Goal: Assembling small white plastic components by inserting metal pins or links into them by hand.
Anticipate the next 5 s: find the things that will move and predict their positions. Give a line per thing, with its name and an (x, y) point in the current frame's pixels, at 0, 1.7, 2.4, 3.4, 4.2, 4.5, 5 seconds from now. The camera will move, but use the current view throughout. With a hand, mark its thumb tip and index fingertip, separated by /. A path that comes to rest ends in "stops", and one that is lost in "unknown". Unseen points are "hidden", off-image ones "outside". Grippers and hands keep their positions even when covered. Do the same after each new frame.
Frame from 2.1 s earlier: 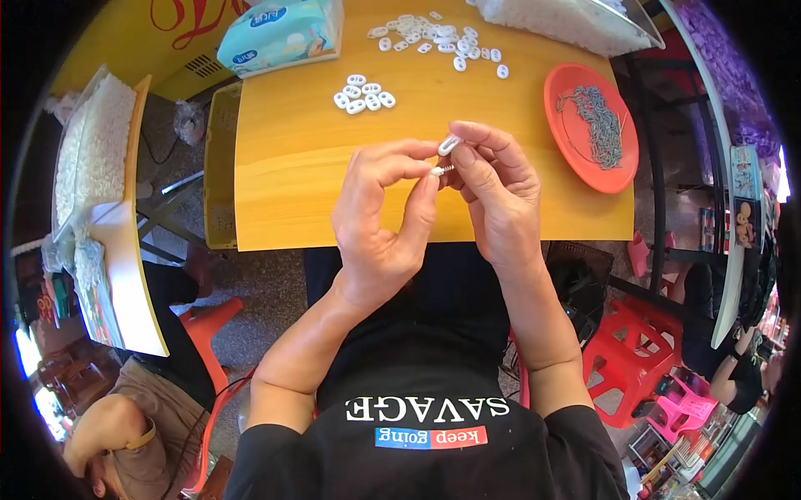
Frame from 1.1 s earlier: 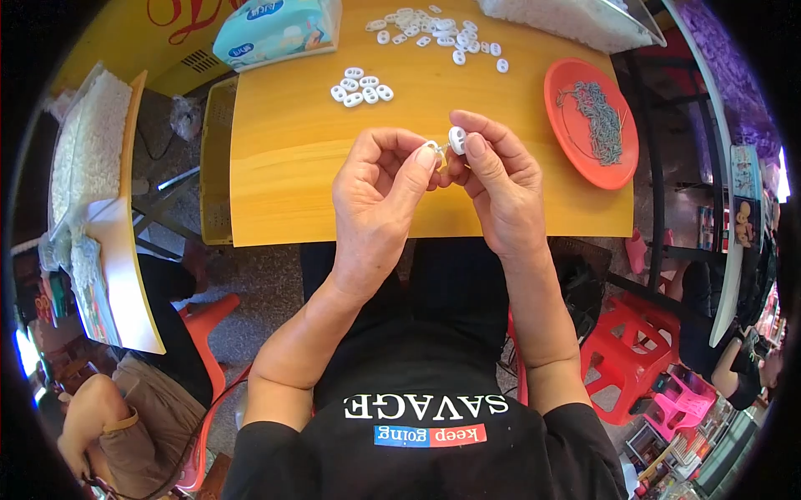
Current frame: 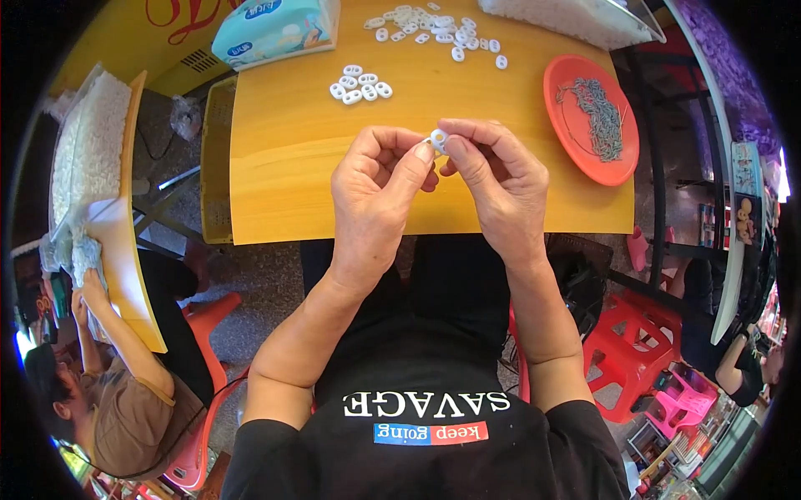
white oval plastic shell: (439, 139) (390, 172) hidden hidden hidden hidden hidden
small white plastic insert: hidden hidden hidden hidden (420, 132) (435, 146) (434, 151)
left hand: (425, 148)/(425, 142) (393, 179)/(415, 159) (269, 129)/(245, 95) (392, 135)/(398, 120) (414, 139)/(417, 128) (427, 147)/(428, 138) (426, 152)/(427, 144)
right hand: (454, 144)/(443, 124) (411, 174)/(411, 114) (442, 42)/(443, 38) (414, 58)/(421, 53) (434, 138)/(441, 136) (530, 132)/(535, 126) (579, 137)/(576, 128)

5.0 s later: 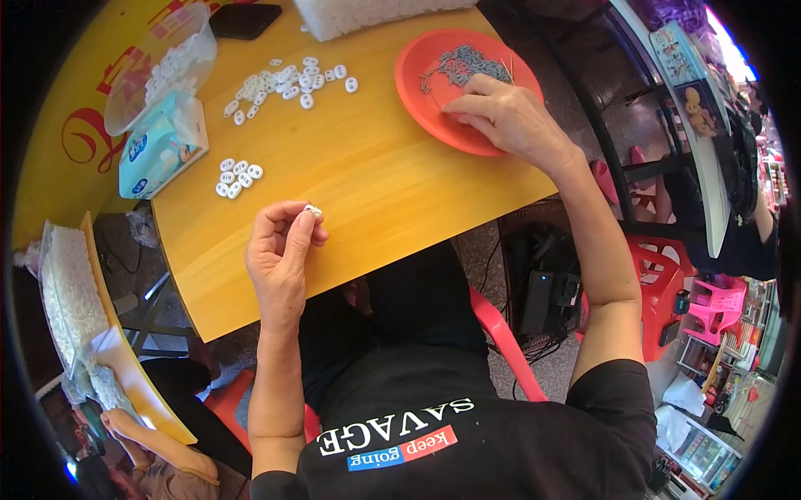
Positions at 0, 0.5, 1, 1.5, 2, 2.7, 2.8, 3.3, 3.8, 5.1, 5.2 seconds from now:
small white plastic insert: (313, 210) (313, 212) (314, 211) (304, 229) (297, 237) (301, 236) (300, 236) (300, 234) (300, 230) stops
left hand: (304, 216)/(306, 206) (306, 218)/(305, 206) (307, 215)/(307, 205) (297, 237)/(297, 225) (292, 246)/(289, 232) (296, 246)/(292, 232) (295, 245)/(292, 231) (296, 243)/(292, 233) (298, 238)/(292, 230) stops
right hand: (466, 115)/(460, 107) (460, 119)/(459, 111) (361, 190)/(355, 184) (326, 212)/(309, 196) (316, 218)/(312, 217) (319, 224)/(317, 218) (318, 223)/(318, 219) (317, 225)/(320, 221) (316, 220)/(317, 217) (310, 216)/(288, 190) (310, 221)/(284, 198)

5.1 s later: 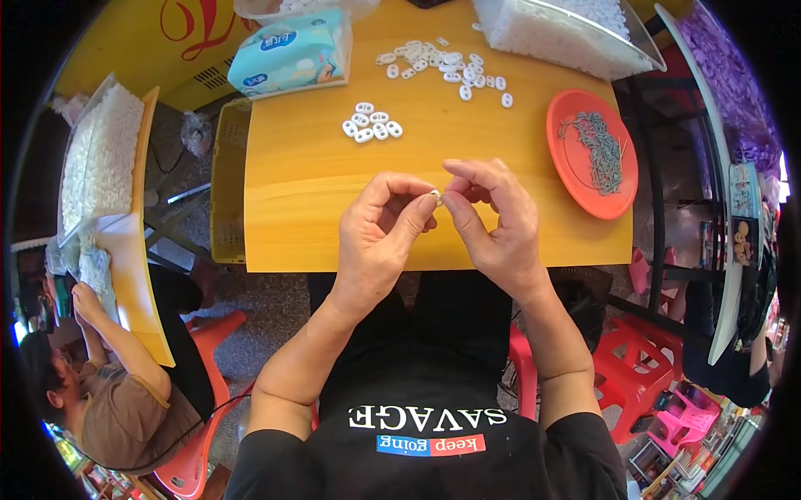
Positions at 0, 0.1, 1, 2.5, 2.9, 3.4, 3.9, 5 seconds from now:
small white plastic insert: (436, 196) (432, 200) (415, 196) (389, 181) (406, 194) (426, 207) (424, 198) (420, 200)
white oval plastic shell: (394, 129) (394, 129) (394, 129) (415, 128) (415, 168) (440, 175) (443, 190) (440, 191)
left hand: (432, 202)/(431, 195) (428, 206)/(427, 199) (409, 205)/(407, 193) (384, 186)/(383, 178) (402, 203)/(404, 188) (420, 214)/(420, 200) (418, 204)/(418, 194) (417, 203)/(414, 197)
right hand: (449, 197)/(452, 165) (449, 201)/(447, 170) (434, 200)/(431, 162) (423, 129)/(420, 115) (430, 165)/(420, 158) (451, 175)/(446, 150) (456, 195)/(448, 169) (450, 196)/(440, 173)

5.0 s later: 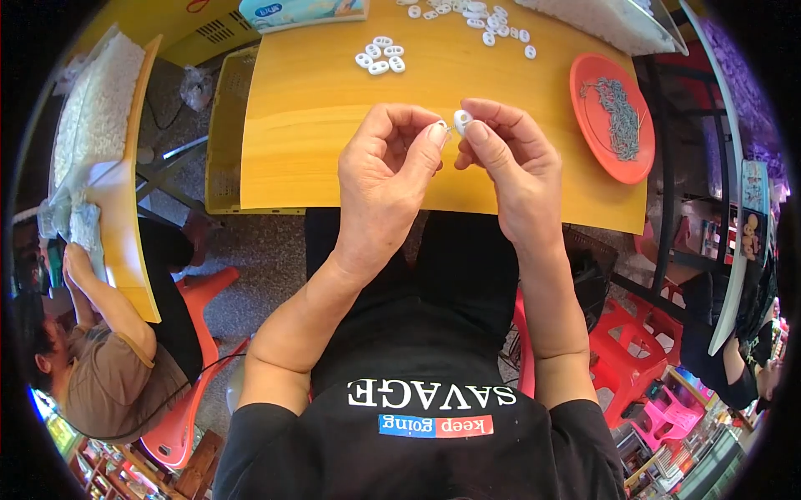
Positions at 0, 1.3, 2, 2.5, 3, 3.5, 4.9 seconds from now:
white oval plastic shell: (463, 121) (452, 136) (258, 85) hidden hidden hidden hidden
small white plastic insert: hidden hidden (430, 12) (430, 12) (434, 50) (470, 124) (462, 131)
left hand: (438, 130)/(434, 125) (456, 143)/(488, 132) (282, 86)/(281, 69) (287, 103)/(260, 68) (398, 121)/(401, 92) (449, 138)/(462, 122) (443, 142)/(444, 130)
right hand: (474, 127)/(463, 106) (472, 142)/(477, 86) (454, 98)/(446, 68) (445, 17)/(440, 9) (437, 47)/(439, 46) (469, 114)/(457, 128) (583, 82)/(587, 81)

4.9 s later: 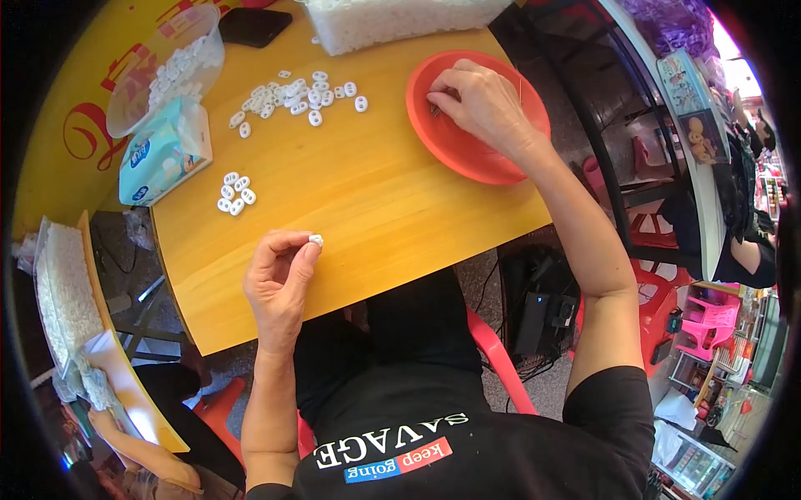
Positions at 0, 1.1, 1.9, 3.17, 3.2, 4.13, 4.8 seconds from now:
small white plastic insert: (315, 239) (295, 245) (295, 263) (301, 254) (301, 255) (250, 250) (250, 259)
small metal spring: hidden (312, 227) (316, 244) (316, 246) (316, 246) (264, 236) (265, 242)
white oval plastic shell: (242, 182) (242, 182) (242, 182) (242, 182) (242, 182) (247, 179) (281, 192)
left hand: (312, 249)/(307, 239) (294, 246)/(299, 231) (303, 261)/(300, 250) (306, 251)/(306, 244) (307, 251)/(306, 244) (256, 249)/(256, 243) (256, 258)/(252, 249)
right hand: (438, 93)/(443, 88) (324, 221)/(315, 216) (316, 238)/(313, 234) (319, 237)/(327, 237) (319, 237)/(327, 240) (246, 171)/(255, 158) (291, 181)/(286, 179)

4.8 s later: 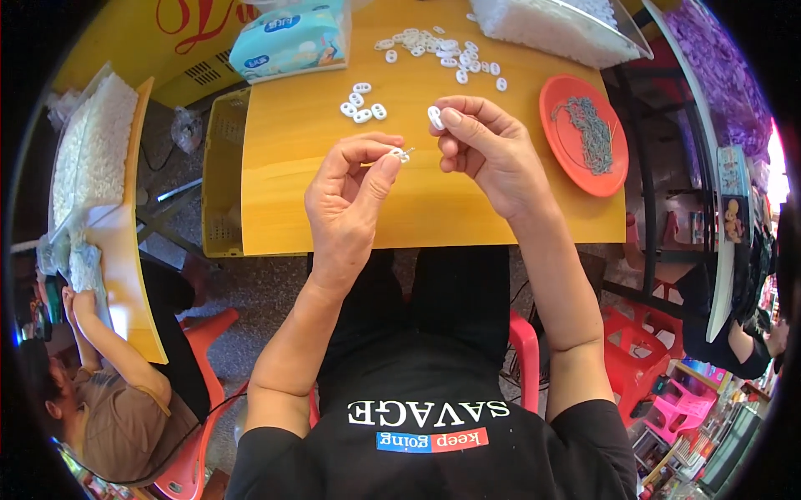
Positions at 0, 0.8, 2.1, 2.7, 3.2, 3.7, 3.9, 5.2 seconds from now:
small white plastic insert: (399, 155) (428, 151) (423, 151) hidden hidden hidden hidden hidden
small metal spring: (409, 150) (435, 152) hidden hidden hidden hidden hidden hidden
white oval plastic shell: (436, 117) (450, 143) (435, 148) (413, 184) (338, 177) hidden hidden hidden
left hand: (393, 161)/(391, 151) (423, 154)/(422, 154) (420, 154)/(422, 154) (415, 186)/(455, 171) (346, 180)/(371, 167) (218, 150)/(193, 132) (288, 151)/(268, 117) (404, 154)/(406, 134)
right hand: (453, 111)/(440, 109) (463, 143)/(454, 130) (444, 155)/(441, 143) (439, 183)/(440, 112) (379, 187)/(377, 120) (463, 72)/(459, 65) (437, 59)/(433, 53) (453, 101)/(436, 92)

